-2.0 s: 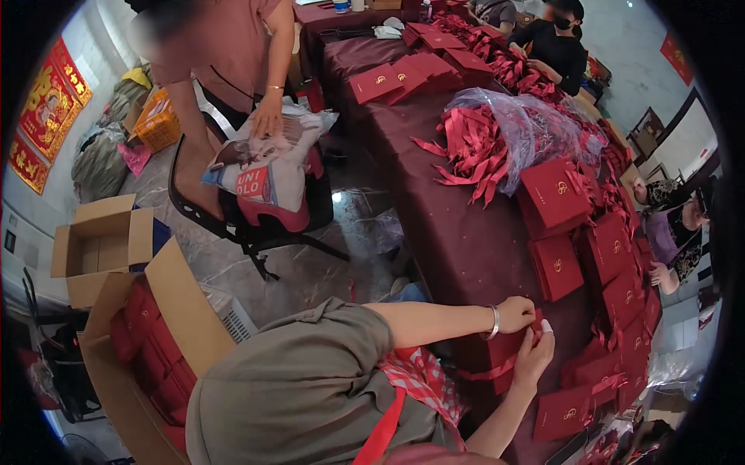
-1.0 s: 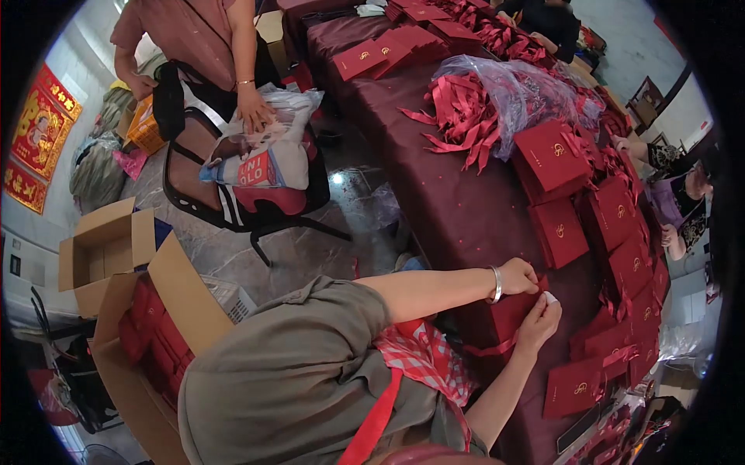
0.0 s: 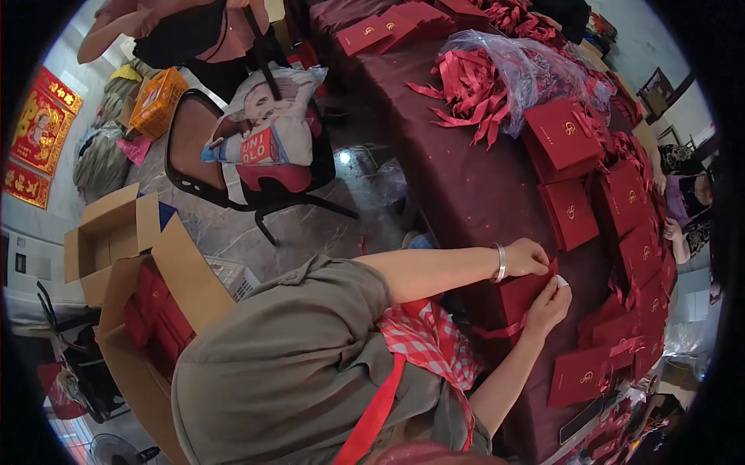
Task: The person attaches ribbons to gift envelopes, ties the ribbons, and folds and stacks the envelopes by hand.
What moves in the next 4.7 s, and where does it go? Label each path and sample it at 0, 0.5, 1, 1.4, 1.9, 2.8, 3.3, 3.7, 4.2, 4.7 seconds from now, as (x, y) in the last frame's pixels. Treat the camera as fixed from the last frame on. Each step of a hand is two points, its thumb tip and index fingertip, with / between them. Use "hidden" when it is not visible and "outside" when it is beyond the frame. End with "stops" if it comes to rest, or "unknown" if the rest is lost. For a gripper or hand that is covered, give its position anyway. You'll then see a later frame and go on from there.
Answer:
red satin ribbon: (505, 332) (504, 330) (509, 330) (508, 331) (506, 327) (525, 302) (524, 307) (524, 308) (521, 316) (535, 290)
left hand: (545, 273)/(543, 269) (541, 269)/(546, 267) (539, 267)/(547, 264) (540, 268)/(544, 265) (540, 266)/(547, 264) (537, 248)/(539, 247) (459, 333)/(468, 322) (483, 356)/(478, 349) (471, 315)/(463, 308) (492, 308)/(495, 301)
right hand: (554, 279)/(556, 279) (555, 280)/(555, 280) (555, 280)/(554, 286) (548, 278)/(549, 284) (543, 275)/(547, 271) (558, 286)/(560, 278) (553, 284)/(557, 277) (556, 282)/(559, 275) (552, 283)/(560, 276) (493, 301)/(506, 290)

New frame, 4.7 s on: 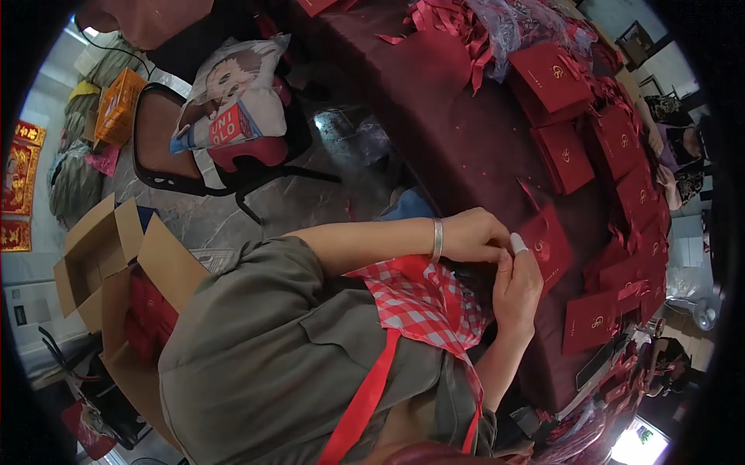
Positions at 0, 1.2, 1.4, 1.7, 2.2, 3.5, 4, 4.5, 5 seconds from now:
red satin ribbon: (544, 238) (552, 237) (553, 235) (555, 236) (557, 236) (560, 248) stops
left hand: (502, 260)/(504, 252) (537, 223)/(538, 218) (532, 239)/(534, 234) (530, 239)/(531, 236) (529, 238)/(534, 233) (523, 239)/(521, 241) (518, 235)/(520, 240) stops
right hand: (503, 252)/(514, 240) (546, 248)/(550, 247) (549, 250)/(552, 251) (551, 251)/(553, 251) (553, 250)/(554, 251) (530, 256)/(533, 259) (526, 249)/(533, 257) (531, 247)/(533, 251) (524, 251)/(528, 253)

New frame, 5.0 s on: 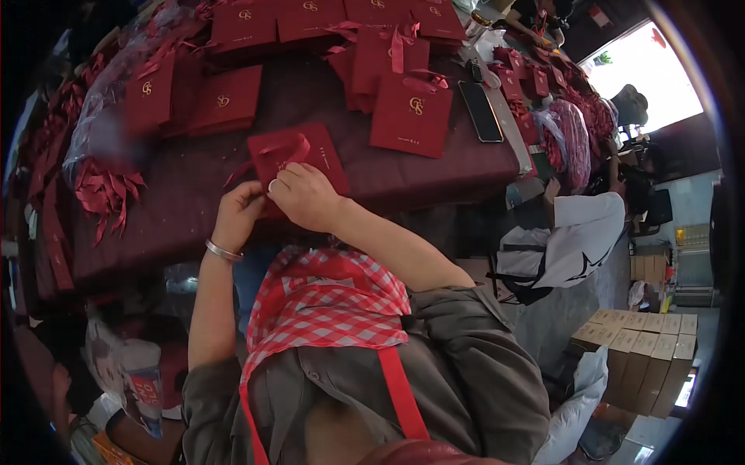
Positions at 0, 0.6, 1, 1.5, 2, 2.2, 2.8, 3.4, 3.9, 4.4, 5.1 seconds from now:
dark red paper gift envelope with gold logo: (299, 159) (289, 163) (289, 163) (291, 166) (294, 165) (294, 165) (294, 166) (294, 166) (292, 170) (292, 196) (285, 166)
red satin ribbon: (297, 146) (284, 143) (275, 147) (292, 154) (293, 155) (294, 155) (292, 156) (292, 156) (263, 177) (229, 209) (225, 177)
left hand: (264, 197)/(269, 186) (252, 201)/(246, 200) (231, 202)/(226, 197) (233, 199)/(227, 196) (238, 187)/(233, 183) (237, 188)/(232, 184) (237, 186)/(232, 180) (238, 186)/(233, 182) (212, 194)/(211, 193) (187, 218)/(188, 215) (143, 204)/(134, 204)
right hand: (277, 197)/(281, 193) (274, 194)/(271, 173) (275, 194)/(271, 174) (307, 175)/(311, 141) (301, 179)/(305, 155) (302, 179)/(305, 157) unknown

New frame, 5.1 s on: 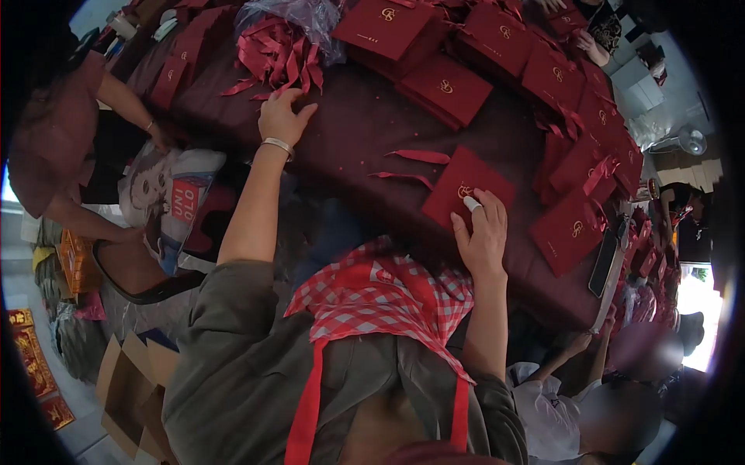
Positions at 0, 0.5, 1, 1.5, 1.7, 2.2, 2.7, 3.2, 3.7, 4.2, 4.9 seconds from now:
dark red paper gift envelope with gold logo: (466, 192) (468, 194) (466, 199) (473, 203) (472, 200) (469, 196) (465, 196) (453, 199) (448, 206) (451, 203) (460, 208)
red satin ribbon: (419, 159) (419, 159) (419, 159) (419, 180) (419, 188) (419, 206) (419, 209) (415, 213) (409, 223) (409, 222) (415, 211)
red satin ribbon: hidden (279, 87) (370, 174) (498, 260) (535, 289) (520, 271) (513, 268) hidden hidden hidden (477, 259)
left hand: (307, 103)/(298, 96) (300, 100)/(296, 99) (413, 229)/(414, 221) (441, 177)/(443, 171) (450, 156)/(451, 149) (461, 166)/(465, 159) (459, 167)/(463, 160) (457, 171)/(460, 159) (450, 174)/(454, 159) (451, 171)/(452, 154) (445, 170)/(447, 171)
right hand: (458, 217)/(470, 202) (460, 216)/(472, 202) (429, 238)/(432, 223) (559, 246)/(567, 241) (501, 188)/(505, 187) (494, 182)/(497, 181) (482, 172)/(484, 172) (474, 170)/(475, 170) (460, 167)/(465, 168) (463, 166)/(469, 168) (464, 176)/(466, 174)

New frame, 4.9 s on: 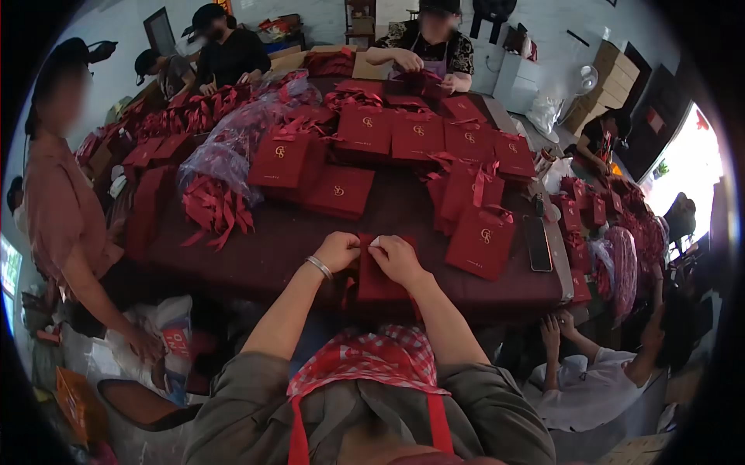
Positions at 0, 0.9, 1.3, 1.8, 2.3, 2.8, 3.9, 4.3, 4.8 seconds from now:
red satin ribbon: (414, 305) (393, 269) (391, 264) (373, 253) (372, 256) (382, 265) (374, 254) stops
left hand: (359, 253)/(362, 253) (317, 249)/(315, 246) (323, 243)/(317, 238) (403, 293)/(395, 284) (381, 290)/(380, 274) (364, 315)/(366, 318) (352, 285)/(352, 275) (364, 284)/(364, 276) (364, 286)/(364, 281)
right hand: (371, 250)/(374, 248) (378, 249)/(374, 242) (381, 247)/(377, 240) (380, 249)/(376, 242) (380, 243)/(376, 237) (382, 242)/(379, 235) (381, 279)/(383, 274) stops

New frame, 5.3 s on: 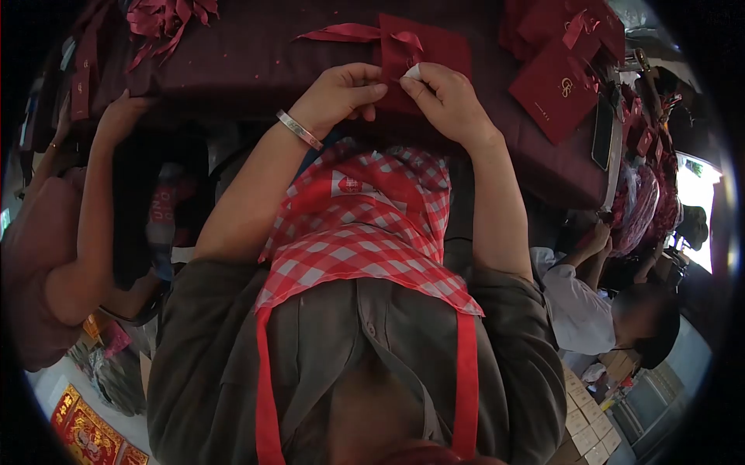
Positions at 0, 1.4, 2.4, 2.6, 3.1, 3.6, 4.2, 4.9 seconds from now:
dark red paper gift envelope with gold logo: (424, 59) (407, 49) (419, 60) (422, 58) (425, 61) (424, 61) (408, 62) (406, 60)
red satin ribbon: (409, 41) (395, 44) (411, 59) (413, 56) (411, 56) (408, 57) (371, 52) (345, 45)
left hand: (385, 89)/(385, 78) (370, 88)/(383, 74) (308, 54)/(303, 51) (318, 41)/(313, 38) (328, 47)/(322, 44) (320, 51)/(316, 46) (319, 54)/(314, 54) (291, 51)/(285, 49)
right hand: (406, 82)/(411, 84) (392, 82)/(392, 77) (398, 87)/(434, 43) (398, 88)/(433, 45) (401, 87)/(431, 50) (399, 88)/(421, 55) (397, 86)/(411, 52) (398, 86)/(408, 57)

